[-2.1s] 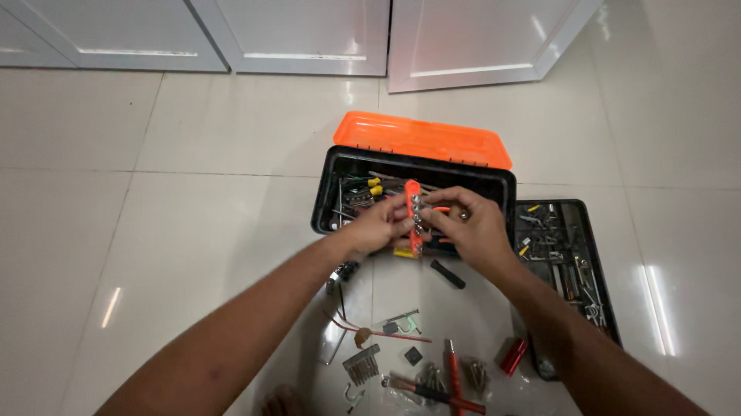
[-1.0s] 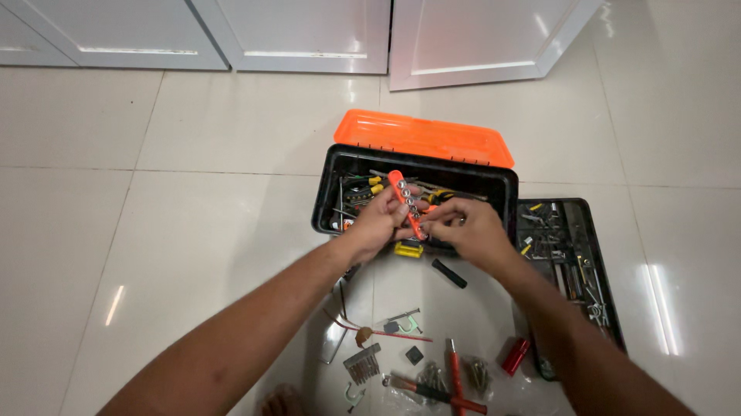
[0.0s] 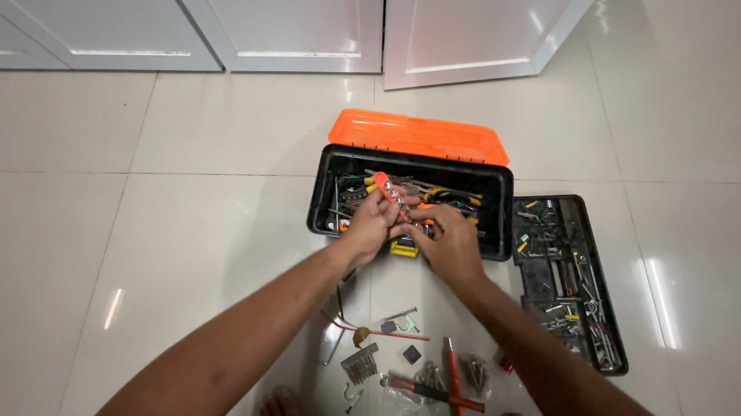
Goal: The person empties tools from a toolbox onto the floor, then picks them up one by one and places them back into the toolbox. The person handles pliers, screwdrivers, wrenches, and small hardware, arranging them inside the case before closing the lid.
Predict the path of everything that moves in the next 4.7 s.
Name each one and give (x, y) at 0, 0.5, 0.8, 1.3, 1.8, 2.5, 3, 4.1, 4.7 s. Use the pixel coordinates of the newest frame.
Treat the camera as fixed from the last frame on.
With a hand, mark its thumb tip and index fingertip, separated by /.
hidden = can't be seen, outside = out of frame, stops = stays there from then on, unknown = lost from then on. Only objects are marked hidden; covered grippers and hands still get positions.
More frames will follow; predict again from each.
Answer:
orange socket rail: (397, 202) (397, 204) (393, 202) (393, 205) (379, 203) (344, 192) hidden (337, 203) (337, 203)
left hand: (395, 201)/(403, 192) (393, 204)/(402, 195) (393, 203)/(402, 193) (408, 214)/(402, 197) (404, 210)/(399, 198) (352, 211)/(331, 184) (342, 191)/(339, 191) (362, 319)/(373, 306) (328, 289)/(334, 268)
right hand: (406, 228)/(415, 213) (408, 229)/(412, 217) (405, 228)/(411, 221) (405, 232)/(414, 213) (400, 219)/(395, 216) (372, 213)/(368, 209) (370, 207)/(370, 201) (390, 326)/(378, 300) (445, 225)/(453, 221)

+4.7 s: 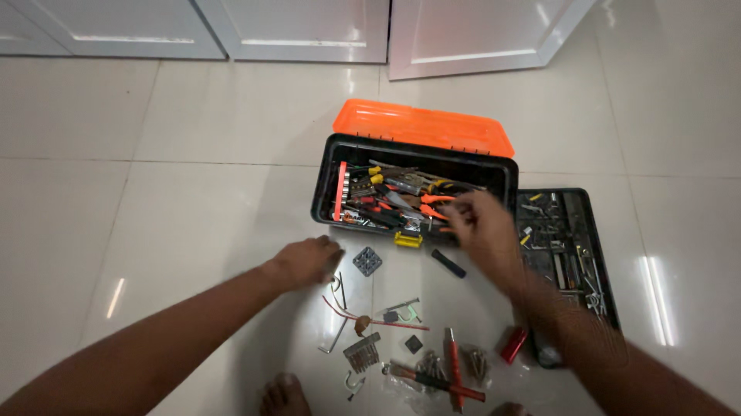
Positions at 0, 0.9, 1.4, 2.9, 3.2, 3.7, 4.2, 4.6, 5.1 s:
black tool handle: (448, 263) (448, 263) (448, 263) (448, 263) (448, 263) (450, 255) (437, 231) (482, 189) hidden
dark square bit holder: (367, 261) (362, 265) (467, 185) (481, 194) stops
chisel with red and black handle: (434, 381) (434, 381) (434, 381) (434, 381) (434, 381) (434, 381) (442, 386) (416, 241) (378, 188)
thin dark rod: (343, 292) (343, 292) (343, 292) (343, 292) (361, 284) (451, 288) stops
long silver rod: hidden (340, 289) hidden (404, 205) stops
left hand: (330, 276)/(336, 256) (339, 285)/(343, 281) (344, 298)/(361, 283) (356, 274)/(361, 272) (345, 263)/(344, 261) (401, 358)/(410, 345) (413, 377)/(419, 374) (378, 244)/(395, 233) (375, 191)/(381, 171)
right hand: (449, 214)/(457, 210) (362, 280)/(357, 265) (462, 197)/(469, 167) (374, 306)/(373, 304) (378, 293)/(380, 293) (447, 276)/(454, 265) (436, 232)/(439, 223) (480, 205)/(493, 214) (448, 294)/(457, 288)

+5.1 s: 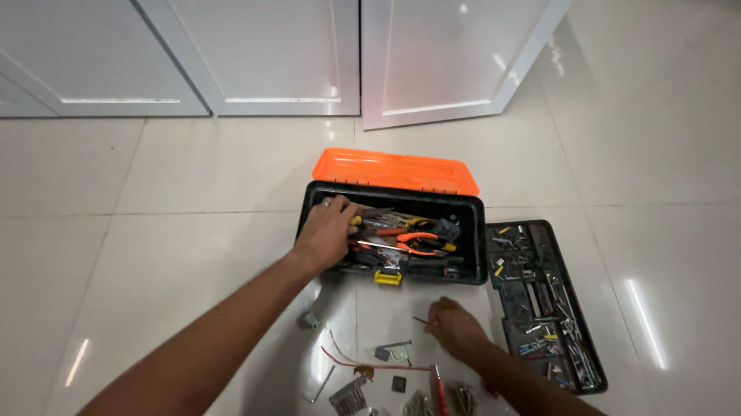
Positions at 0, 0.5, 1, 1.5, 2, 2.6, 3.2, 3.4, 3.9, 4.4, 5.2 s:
red flashlight: (487, 369) (487, 369) (487, 369) (487, 369) (487, 369) (487, 369) (492, 395) (481, 387) (433, 254) (423, 271) (423, 271)
thin red wire: (370, 366) (370, 366) (370, 366) (370, 366) (370, 366) (370, 366) (370, 366) (370, 366) (370, 366) (390, 336) (378, 278)
clear bag of bolts: (463, 400) (463, 400) (463, 400) (463, 400) (472, 390) (516, 259) stops
clear bag of screws: (418, 406) (418, 406) (418, 406) (418, 406) (418, 406) (422, 410) (450, 326) (461, 322) stops
left hand: (351, 234)/(356, 216) (339, 337)/(339, 339) (351, 356)/(353, 354) (372, 360)/(373, 351) (392, 370)/(402, 334) outside (447, 329)/(455, 312) (406, 326)/(413, 313) (372, 372)/(387, 343) (377, 342)/(381, 338) (351, 320)/(371, 299)
right hand: (428, 330)/(436, 323) (431, 250)/(431, 249) (503, 202)/(502, 205) (542, 255)/(550, 257) (478, 404)/(484, 394) (523, 256)/(533, 249) (494, 409)/outside (478, 408)/(480, 404) (435, 269)/(436, 255) (412, 361)/(411, 344) (417, 291)/(417, 295)

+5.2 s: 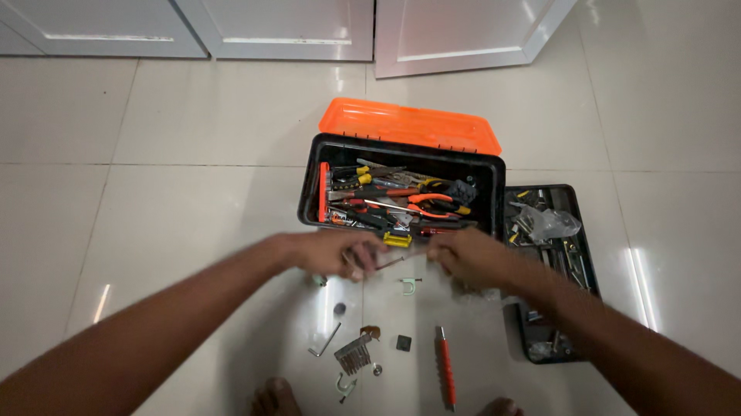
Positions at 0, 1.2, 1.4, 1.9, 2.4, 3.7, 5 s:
thin red wire: (399, 240) (401, 181) stops
silver hex key: (328, 340) (328, 340) (328, 340) (328, 340) (321, 342) (428, 184) (436, 206)
gray drill bit set: (353, 354) (353, 354) (353, 354) (353, 354) (353, 354) (353, 354) (370, 210)
small black square piece: (403, 343) (403, 343) (403, 343) (403, 343) (403, 343) (403, 343) (394, 371)
pale green cable clip: (320, 280) (359, 287) (374, 274) (344, 275) (341, 285) (363, 220) (363, 220)
left hand: (364, 280)/(385, 259) (355, 292)/(364, 287) (372, 275)/(383, 276) (348, 278)/(349, 274) (339, 294)/(340, 284) (356, 324)/(350, 317) (374, 207)/(367, 200)
right hand: (435, 254)/(434, 258) outside/(318, 410) outside/(328, 414) (439, 197)/(449, 197) (330, 347)/(332, 339) (435, 194)/(439, 187) (397, 385)/(379, 364)

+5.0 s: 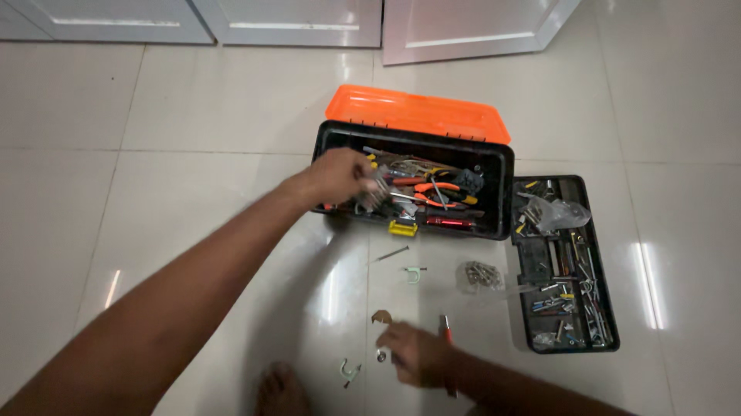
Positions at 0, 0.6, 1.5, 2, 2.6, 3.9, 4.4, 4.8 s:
orange pen-shaped tool: (447, 347) (447, 347) (447, 347) (447, 347) (447, 347) (447, 347) (453, 354) (434, 278)
gray drill bit set: (373, 192) (351, 190) stops
pale green cable clip: (413, 275) (413, 275) (413, 275) (413, 275) (418, 267) hidden (492, 210) (492, 210)
long steel nail: (393, 253) (393, 253) (393, 253) (393, 253) (405, 278) hidden hidden hidden
small metal washer: (381, 356) (384, 339) hidden hidden hidden hidden hidden hidden
left hand: (376, 189)/(370, 181) (348, 263)/(348, 266) (354, 382)/(372, 359) (404, 220)/(417, 201) (411, 242)/(399, 243) (441, 218)/(429, 242) (375, 340)/(375, 332) (397, 318)/(416, 296)
right hand: (400, 367)/(382, 347) (387, 352)/(383, 337) (458, 206)/(459, 196) (443, 335)/(446, 322) (415, 289)/(406, 279) (471, 197)/(475, 195) (441, 368)/(451, 339) (414, 321)/(417, 314)

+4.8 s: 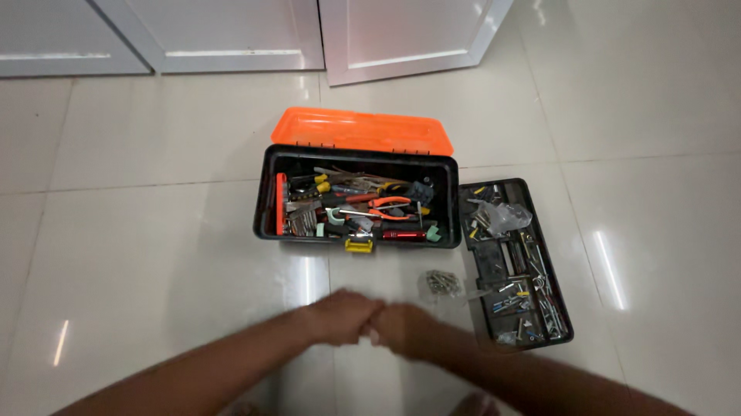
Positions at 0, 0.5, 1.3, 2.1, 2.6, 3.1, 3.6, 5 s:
black toolbox tray: (514, 263) (514, 263) (514, 263) (545, 239) (470, 177) (354, 198) (351, 202) (355, 194)
orange pen-shaped tool: (390, 302) (348, 195) (353, 204) (353, 204) (353, 204) hidden hidden hidden
clear bag of bolts: (499, 217) (488, 207) (448, 276) (350, 340) (331, 344) (331, 344) (331, 344) (283, 169)
clear bag of screws: (442, 283) (442, 283) (442, 283) (442, 283) (442, 283) (442, 283) (442, 283) (445, 209)
left hand: (358, 347)/(376, 320) (327, 190)/(328, 185) (420, 284)/(424, 279) (354, 331)/(358, 321) (346, 298)/(354, 297) (340, 314)/(338, 318) (344, 305)/(351, 306) (276, 173)/(273, 167)
right hand: (377, 347)/(381, 338) (493, 209)/(489, 166) (469, 242)/(465, 264) (547, 220)/(555, 235) (471, 155)/(480, 168) (347, 185)/(358, 187) (348, 191)/(358, 190) (456, 184)/(448, 196)

